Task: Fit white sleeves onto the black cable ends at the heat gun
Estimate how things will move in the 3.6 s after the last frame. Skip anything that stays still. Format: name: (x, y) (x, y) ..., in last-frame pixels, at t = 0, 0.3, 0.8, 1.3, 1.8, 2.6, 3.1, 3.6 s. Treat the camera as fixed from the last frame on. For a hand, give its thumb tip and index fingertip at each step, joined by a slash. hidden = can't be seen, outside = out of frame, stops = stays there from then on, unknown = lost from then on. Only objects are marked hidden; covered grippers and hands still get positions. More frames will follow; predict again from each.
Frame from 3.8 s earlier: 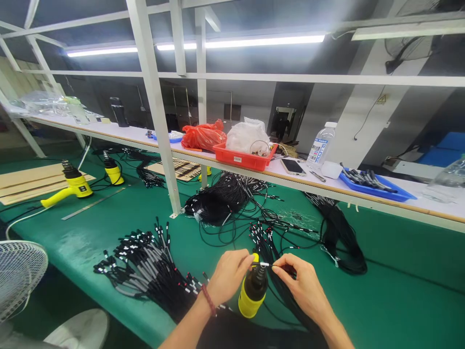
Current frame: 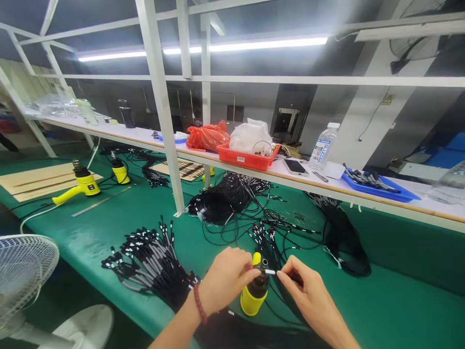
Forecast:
black cable with white sleeve: (270, 272) (268, 265) stops
left hand: (259, 271)/(250, 276) (256, 256)/(248, 271) (256, 256)/(253, 265) (257, 253)/(252, 269) (256, 257)/(254, 264) (255, 255)/(254, 266) stops
right hand: (278, 270)/(287, 285) (274, 263)/(284, 276) (273, 260)/(282, 271) (275, 262)/(275, 273) (277, 263)/(274, 271) (278, 262)/(274, 270) (278, 261)/(277, 274) (278, 261)/(278, 275)

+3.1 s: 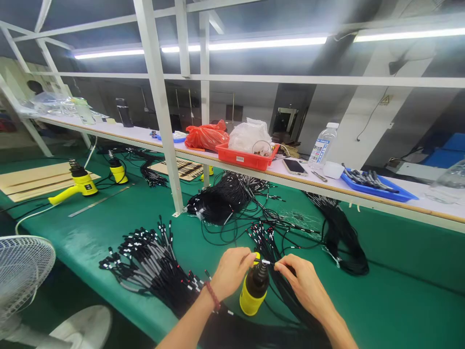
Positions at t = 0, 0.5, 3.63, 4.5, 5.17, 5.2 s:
black cable with white sleeve: hidden hidden hidden (266, 297) (269, 263) (269, 263)

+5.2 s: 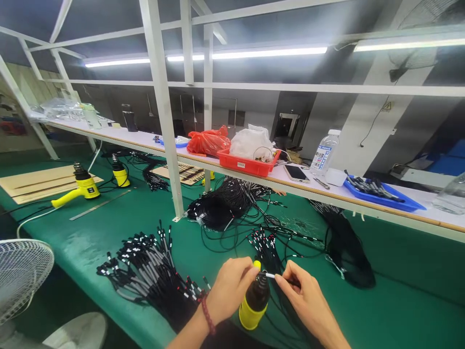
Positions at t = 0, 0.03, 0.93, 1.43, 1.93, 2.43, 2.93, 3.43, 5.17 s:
left hand: (257, 267)/(253, 282) (256, 266)/(252, 281) (255, 263)/(253, 277) (255, 267)/(254, 277) (256, 265)/(254, 279) (254, 267)/(256, 270) (252, 261)/(252, 271) (252, 262)/(251, 276) (265, 296)/(264, 308)
right hand: (276, 273)/(290, 288) (276, 273)/(290, 288) (277, 272)/(278, 286) (277, 274)/(276, 281) (277, 275)/(276, 281) (276, 274)/(275, 282) (275, 275)/(273, 285) (277, 277)/(275, 288) (276, 305)/(279, 317)

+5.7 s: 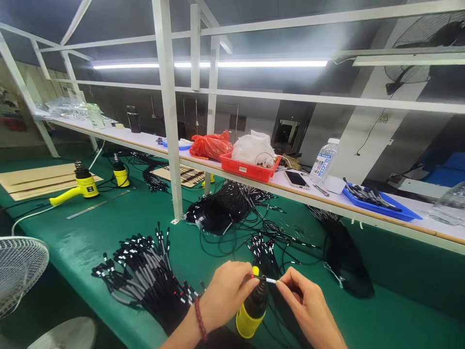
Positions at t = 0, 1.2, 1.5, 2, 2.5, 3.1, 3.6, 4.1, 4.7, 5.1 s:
black cable with white sleeve: (271, 280) (267, 276) (268, 276) (268, 277) (267, 276) (268, 271) hidden hidden hidden hidden
black cable with white sleeve: hidden hidden hidden hidden hidden hidden hidden hidden (199, 307) (263, 310)
left hand: (256, 279)/(249, 289) (254, 266)/(251, 284) (255, 273)/(254, 279) (256, 272)/(254, 283) (253, 273)/(254, 275) (252, 263)/(251, 276) (208, 331)/(218, 323) (212, 327)/(217, 329) (200, 299)/(196, 307) (270, 313)/(262, 320)
right hand: (277, 280)/(284, 297) (277, 277)/(274, 285) (278, 279)/(275, 283) (279, 280)/(278, 287) (279, 280)/(279, 288) (280, 271)/(280, 285) (309, 290)/(310, 280) (304, 296)/(301, 286) (314, 302)/(309, 293) (272, 317)/(273, 329)

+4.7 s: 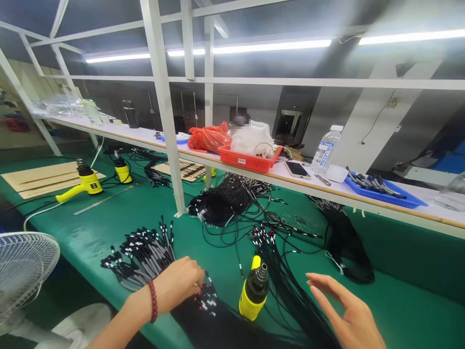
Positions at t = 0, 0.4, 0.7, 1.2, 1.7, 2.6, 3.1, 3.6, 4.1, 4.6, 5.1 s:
black cable with white sleeve: (201, 294) (261, 296) (268, 280) (267, 267) (267, 265) (267, 266) (266, 265) (266, 264) (292, 251) hidden hidden
left hand: (201, 287)/(197, 294) (268, 298)/(260, 305) (257, 276)/(251, 287) (255, 259)/(249, 276) (256, 259)/(252, 271) (255, 263)/(254, 268) (256, 261)/(253, 269) (253, 258)/(251, 268) (239, 254)/(239, 258) (212, 305)/(218, 306) (212, 311)/(214, 308)
right hand: (312, 288)/(307, 279) (270, 302)/(271, 313) (278, 277)/(286, 294) (272, 264)/(282, 279) (272, 263)/(280, 275) (276, 267)/(274, 273) (277, 267)/(275, 274) (276, 264)/(274, 275) (293, 257)/(290, 251) (297, 286)/(295, 278) (305, 288)/(301, 279)

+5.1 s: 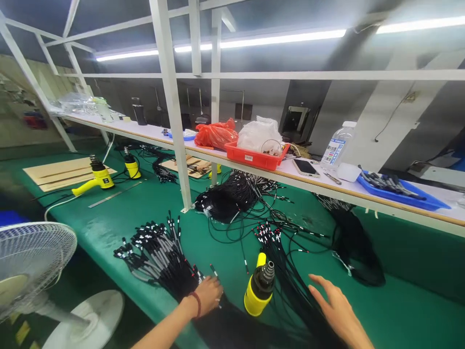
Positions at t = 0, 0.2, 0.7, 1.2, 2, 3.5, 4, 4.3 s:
black cable with white sleeve: hidden (222, 298) (256, 301) (277, 282) (274, 264) stops
left hand: (217, 303)/(220, 300) (216, 306)/(219, 307) (254, 300)/(249, 305) (262, 281)/(258, 287) (262, 256)/(258, 268) (260, 251)/(258, 268) (260, 257)/(260, 262) (259, 255)/(258, 267)
right hand: (312, 287)/(307, 277) (311, 287)/(307, 276) (305, 308)/(294, 286) (289, 280)/(300, 300) (282, 261)/(291, 276) (285, 265)/(283, 274) (285, 266)/(284, 272) (283, 265)/(283, 277)

